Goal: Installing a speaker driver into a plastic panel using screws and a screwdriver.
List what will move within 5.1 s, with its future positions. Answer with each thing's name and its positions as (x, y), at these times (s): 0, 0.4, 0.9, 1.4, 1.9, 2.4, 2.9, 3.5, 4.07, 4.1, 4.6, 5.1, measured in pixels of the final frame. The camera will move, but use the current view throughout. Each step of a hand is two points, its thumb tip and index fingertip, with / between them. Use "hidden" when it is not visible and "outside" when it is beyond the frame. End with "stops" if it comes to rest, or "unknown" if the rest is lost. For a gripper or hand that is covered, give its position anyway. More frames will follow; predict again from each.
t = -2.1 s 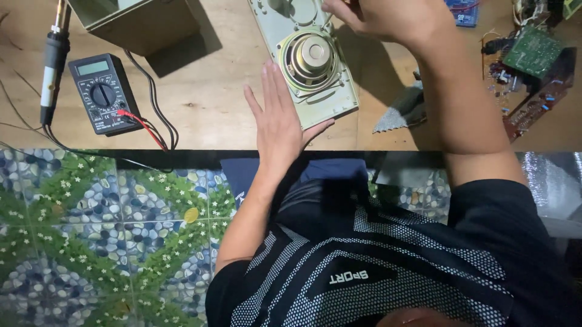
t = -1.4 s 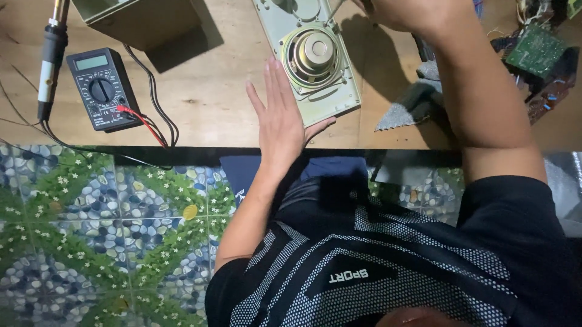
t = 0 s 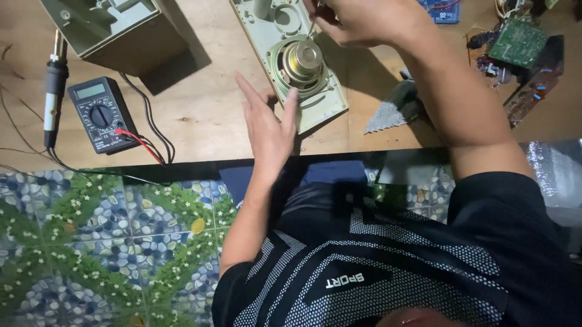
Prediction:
left hand: (299, 96)/(238, 77) (278, 86)/(271, 73) (275, 86)/(272, 91) (273, 86)/(271, 88) (273, 86)/(271, 89) (272, 86)/(271, 91) (273, 85)/(270, 93) (272, 86)/(270, 93) (273, 86)/(269, 91) (273, 86)/(269, 91) (270, 87)/(266, 90) (274, 65)/(266, 66)
right hand: (319, 20)/(317, 16) (310, 8)/(318, 13) (316, 17)/(316, 9) (320, 15)/(318, 5) (319, 11)/(324, 5) (312, 8)/(323, 5) (313, 14)/(317, 11) (311, 11)/outside (313, 7)/outside (313, 9)/(316, 1) (312, 8)/(316, 1) (312, 15)/(314, 0)

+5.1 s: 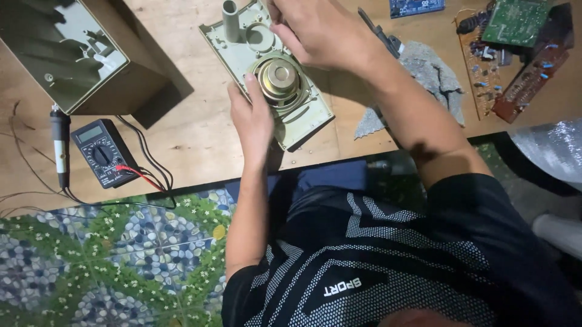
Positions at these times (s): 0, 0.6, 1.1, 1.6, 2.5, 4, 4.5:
screwdriver with a slim silver shaft: (277, 29) (272, 32) (284, 33) (279, 34) (271, 28) (263, 16) (264, 15)
left hand: (250, 82)/(247, 81) (240, 71)/(255, 71) (237, 73)/(253, 71) (236, 75)/(250, 74) (233, 80)/(247, 81) (231, 77)/(242, 72) (229, 77)/(241, 71)
right hand: (278, 26)/(276, 12) (266, 11)/(279, 48) outside/(300, 25) (265, 12)/(293, 37) (282, 39)/(277, 23) (276, 33)/(267, 14) (265, 31)/(270, 5)

